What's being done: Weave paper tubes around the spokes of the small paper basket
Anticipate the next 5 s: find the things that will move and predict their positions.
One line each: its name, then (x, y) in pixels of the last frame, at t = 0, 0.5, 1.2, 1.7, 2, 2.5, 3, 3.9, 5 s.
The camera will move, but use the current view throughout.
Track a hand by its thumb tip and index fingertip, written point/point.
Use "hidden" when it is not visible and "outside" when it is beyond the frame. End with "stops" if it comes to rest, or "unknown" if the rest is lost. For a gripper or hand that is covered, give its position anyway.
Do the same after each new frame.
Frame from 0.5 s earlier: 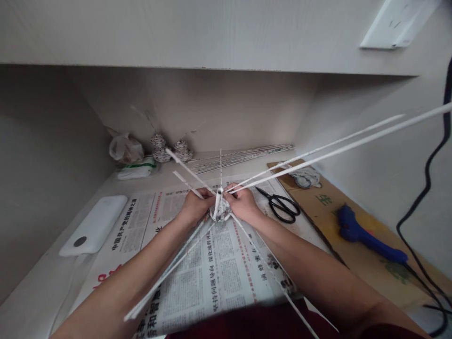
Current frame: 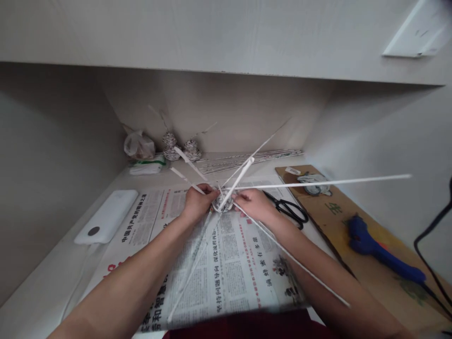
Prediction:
left hand: (219, 190)/(215, 196) (222, 193)/(216, 197) (227, 195)/(220, 199) (227, 194)/(221, 197) (228, 196)/(225, 194) (232, 198)/(228, 195) (227, 196)/(226, 192) (230, 193)/(227, 192) (226, 192)/(219, 193)
right hand: (230, 196)/(234, 206) (227, 205)/(227, 194) (229, 189)/(234, 195) (231, 187)/(235, 191) (234, 186)/(238, 188) (232, 189)/(235, 189) (229, 193)/(232, 193) (229, 192)/(232, 192) (228, 187)/(233, 194)

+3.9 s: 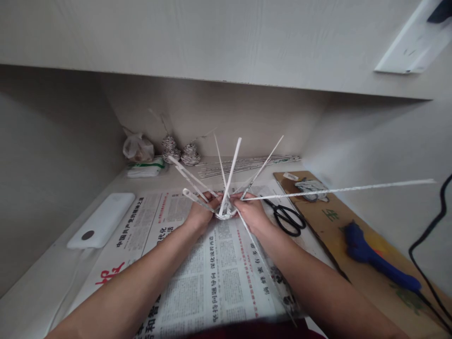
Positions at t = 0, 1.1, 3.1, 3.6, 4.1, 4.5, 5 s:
small woven paper basket with long tube spokes: (226, 207) (222, 208) (224, 208) (226, 210) (228, 211) (227, 218) (227, 216)
left hand: (229, 197)/(226, 197) (225, 197)/(218, 198) (223, 194)/(220, 196) (228, 196)/(223, 197) (219, 206)/(222, 197) (228, 207)/(226, 203) (227, 203)/(222, 203)

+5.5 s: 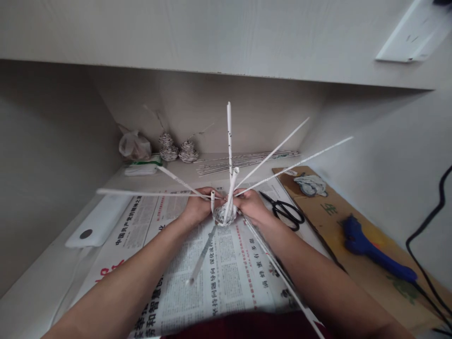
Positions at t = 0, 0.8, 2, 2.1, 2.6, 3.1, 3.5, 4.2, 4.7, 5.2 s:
small woven paper basket with long tube spokes: (225, 213) (221, 209) (221, 204) (223, 204) (225, 208) (227, 207) (229, 208) (226, 206) stops
left hand: (227, 202)/(223, 200) (226, 200)/(223, 200) (220, 191)/(217, 192) (222, 192)/(218, 192) (225, 195)/(222, 195) stops
right hand: (225, 198)/(230, 199) (226, 192)/(227, 197) (223, 192)/(228, 192) (223, 194)/(228, 192) (224, 193)/(228, 195) (229, 187)/(235, 198) (229, 187)/(235, 197) (228, 189)/(230, 192) (227, 193)/(228, 193) (225, 193)/(229, 194)

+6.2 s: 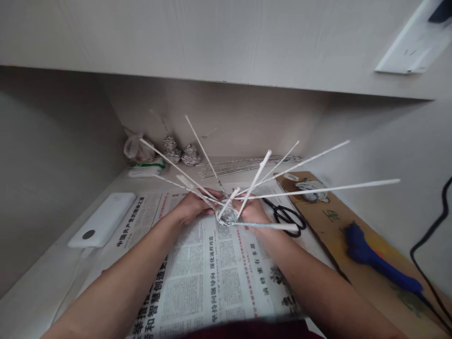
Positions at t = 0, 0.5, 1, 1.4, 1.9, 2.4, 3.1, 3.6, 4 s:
right hand: (227, 199)/(230, 202) (224, 202)/(227, 202) (223, 204)/(226, 204) (223, 205)/(230, 205) (231, 192)/(235, 196) (227, 199)/(229, 197) (237, 188)/(238, 186) (227, 199)/(226, 200) (228, 200)/(229, 203)

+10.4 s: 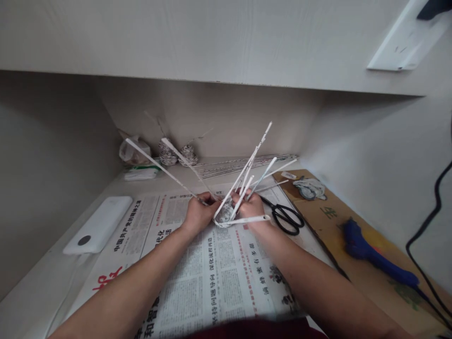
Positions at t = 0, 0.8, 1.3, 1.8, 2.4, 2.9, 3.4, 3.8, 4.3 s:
small woven paper basket with long tube spokes: (225, 213) (229, 212) (232, 212) (230, 212) (230, 214) (226, 209) (222, 202) (225, 204) (227, 209)
left hand: (225, 201)/(222, 203) (228, 199)/(225, 202) (228, 203)/(225, 204) (226, 200)/(225, 202) (228, 203)/(230, 201) (223, 198)/(224, 196) (215, 193)/(216, 190) (218, 195)/(219, 193) (224, 201)/(227, 193)
right hand: (229, 192)/(234, 195) (237, 188)/(245, 188) (241, 185)/(246, 184) (235, 186)/(240, 184) (239, 180)/(237, 184) (244, 185)/(243, 187) (235, 199)/(234, 193) (233, 189)/(228, 194) (230, 197)/(226, 197)

